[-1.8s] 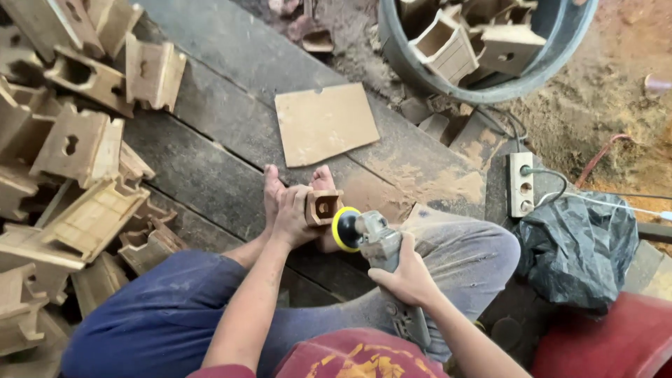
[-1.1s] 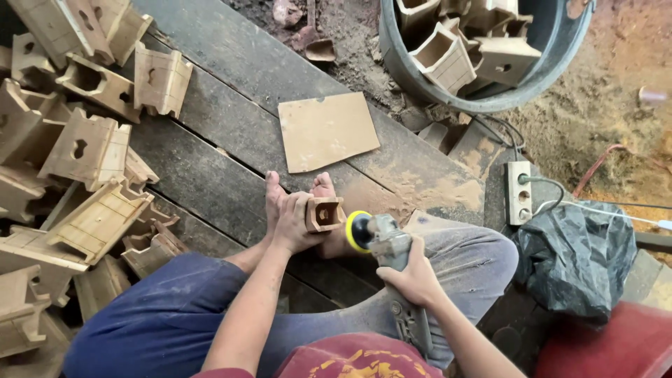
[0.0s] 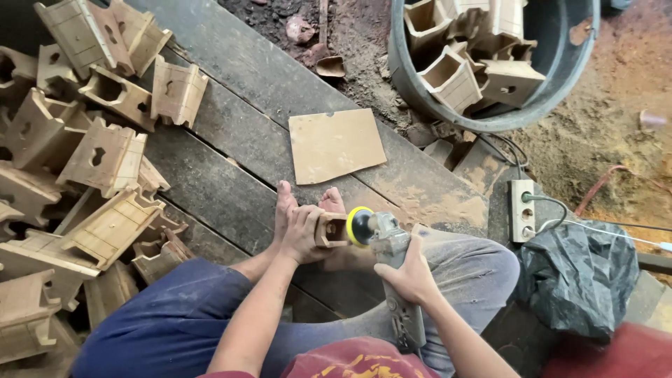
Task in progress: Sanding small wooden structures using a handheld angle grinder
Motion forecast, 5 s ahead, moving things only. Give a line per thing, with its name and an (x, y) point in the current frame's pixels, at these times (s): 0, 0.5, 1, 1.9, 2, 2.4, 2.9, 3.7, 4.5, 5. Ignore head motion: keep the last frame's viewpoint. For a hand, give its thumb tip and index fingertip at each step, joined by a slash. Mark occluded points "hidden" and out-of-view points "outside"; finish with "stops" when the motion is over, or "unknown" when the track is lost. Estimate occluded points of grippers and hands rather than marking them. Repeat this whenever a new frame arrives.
angle grinder with yellow sanding pad: (394, 260) (389, 258) (389, 257) (435, 259) (439, 259) (440, 263) (445, 264) (430, 264) (414, 260) (393, 270)
hollow wooden structure: (331, 229) (327, 227) (327, 225) (335, 217) (339, 218) (344, 235) (332, 250) (328, 217) (334, 209) (331, 219)
left hand: (336, 249)/(325, 208) (335, 247)/(324, 207) (334, 245)/(323, 207) (346, 241)/(350, 214) (348, 251)/(356, 224) (352, 247)/(357, 221) (348, 255)/(343, 216) (339, 211)/(316, 186) (341, 227)/(326, 191) (335, 229)/(320, 202)
right hand: (374, 265)/(403, 241) (368, 264)/(398, 238) (369, 262)/(398, 239) (426, 261)/(449, 247) (429, 260)/(452, 245) (430, 265)/(454, 248) (436, 269)/(458, 251) (420, 272)/(444, 250) (405, 268)/(427, 242) (382, 282)/(398, 249)

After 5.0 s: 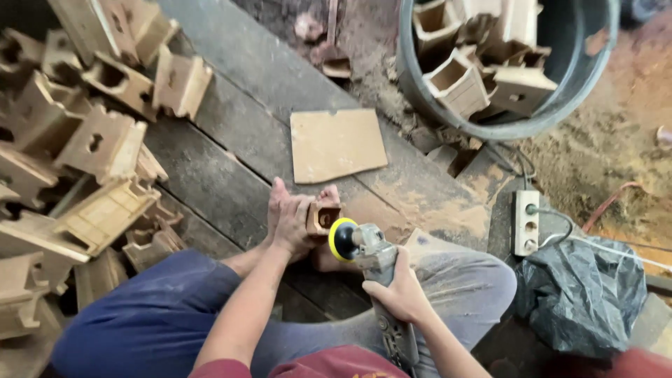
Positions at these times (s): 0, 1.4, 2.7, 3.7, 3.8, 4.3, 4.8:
angle grinder with yellow sanding pad: (382, 273) (385, 276) (389, 277) (379, 255) (379, 256) (381, 251) (375, 251)
left hand: (327, 228)/(313, 199) (335, 237)/(319, 196) (337, 242)/(316, 203) stops
right hand: (370, 285)/(390, 251) (365, 284)/(396, 255) (367, 279)/(398, 258) (358, 264)/(389, 240) (358, 263)/(389, 240) (358, 253)/(392, 234) (352, 256)/(385, 232)

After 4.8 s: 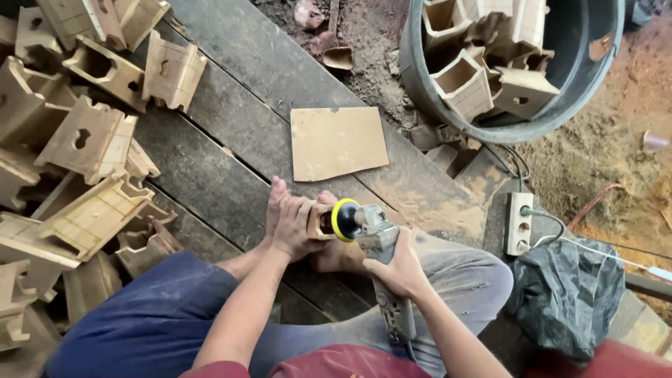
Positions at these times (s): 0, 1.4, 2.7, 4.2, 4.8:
angle grinder with yellow sanding pad: (381, 252) (422, 275) (391, 268) (415, 250) (410, 247)
hollow wooden structure: (321, 222) (325, 239) (323, 216) (327, 129) (333, 129)
left hand: (336, 242)/(319, 200) (327, 260)/(315, 231) (330, 234)/(317, 206) (369, 146)/(369, 125) (324, 152)/(336, 102)
right hand: (359, 257)/(391, 233) (412, 279)/(438, 259) (381, 276)/(402, 253) (416, 253)/(418, 235) (410, 253)/(414, 236)

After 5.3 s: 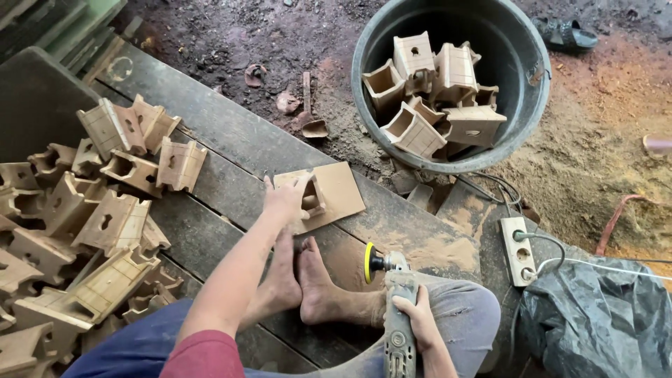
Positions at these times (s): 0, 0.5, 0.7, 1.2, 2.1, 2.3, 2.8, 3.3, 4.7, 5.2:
angle grinder with yellow sanding pad: (400, 294) (403, 292) (406, 294) (411, 294) (352, 311) (351, 309) (363, 311) (357, 306) (386, 295) (386, 294)
hollow wooden structure: (308, 196) (307, 194) (305, 198) (304, 213) (298, 260) (296, 261) (296, 260) (298, 255) (308, 208) (300, 199)
left hand: (303, 218)/(309, 171) (307, 217)/(310, 172) (316, 201)/(301, 171) (295, 230)/(276, 185) (304, 272)/(287, 242) (299, 268)/(286, 243) (307, 270)/(286, 243) (306, 266)/(286, 239) (295, 189)/(301, 206) (281, 176)/(283, 171)
right hand: (399, 301)/(404, 285) (402, 301)/(407, 284) (405, 305)/(410, 289) (410, 308)/(416, 286) (338, 321)/(361, 288) (339, 322)/(363, 288) (349, 319)/(378, 291) (343, 319)/(369, 286) (377, 301)/(398, 282) (376, 301)/(401, 280)

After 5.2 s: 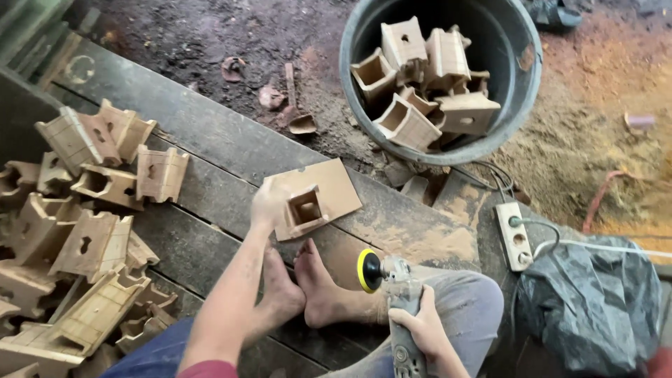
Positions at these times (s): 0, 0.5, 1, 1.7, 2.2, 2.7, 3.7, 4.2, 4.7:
angle grinder with yellow sanding pad: (403, 302) (404, 303) (403, 302) (404, 303) (417, 293) (432, 291) (412, 293) (398, 315) (453, 320)
hollow wooden structure: (304, 210) (308, 205) (311, 202) (314, 201) (371, 180) (447, 113) (510, 110) stops
left hand: (282, 187)/(282, 180) (318, 219)/(304, 181) (313, 219)/(305, 179) (314, 224)/(315, 178) (357, 187)/(355, 139) (433, 115)/(425, 66) outside outside/(363, 351) (397, 377)/(400, 337)
right hand: (395, 312)/(415, 285) (396, 313)/(413, 286) (396, 315)/(412, 285) (397, 319)/(410, 292) (409, 309)/(426, 285) (423, 307)/(443, 283) (417, 289)/(406, 269) (424, 276)/(402, 261) (481, 308)/(472, 280)

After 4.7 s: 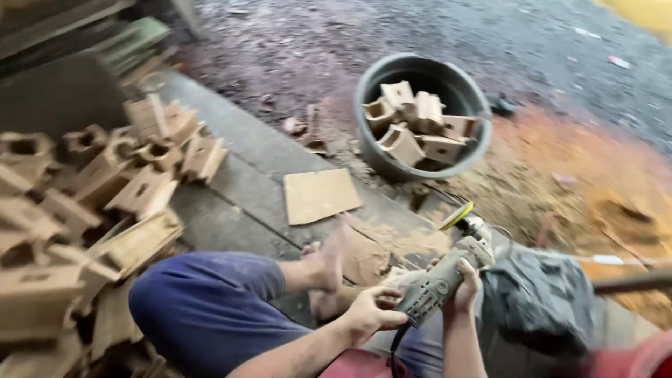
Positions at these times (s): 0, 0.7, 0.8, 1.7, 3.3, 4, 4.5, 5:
angle grinder with yellow sanding pad: (443, 275) (442, 276) (443, 275) (440, 277) (445, 287) (428, 275) (412, 268) (413, 270)
hollow wooden structure: (400, 145) (400, 145) (400, 145) (400, 145) (344, 197) (335, 222) (328, 211) (316, 220)
flat tan rectangular board: (321, 195) (321, 195) (321, 195) (301, 186) (281, 175) stops
left hand: (401, 319)/(402, 296) (399, 310)/(404, 289) (400, 308)/(408, 288) (306, 213)/(298, 195) (346, 210)/(339, 209) (308, 230)/(304, 215) (320, 238)/(317, 218) (311, 230)/(298, 223)
right hand: (463, 263)/(455, 249) (459, 267)/(442, 255) (461, 267)/(443, 256) (457, 270)/(438, 264) (466, 269)/(450, 263) (440, 260)/(428, 255) (424, 253)/(407, 254) (420, 254)/(409, 252)

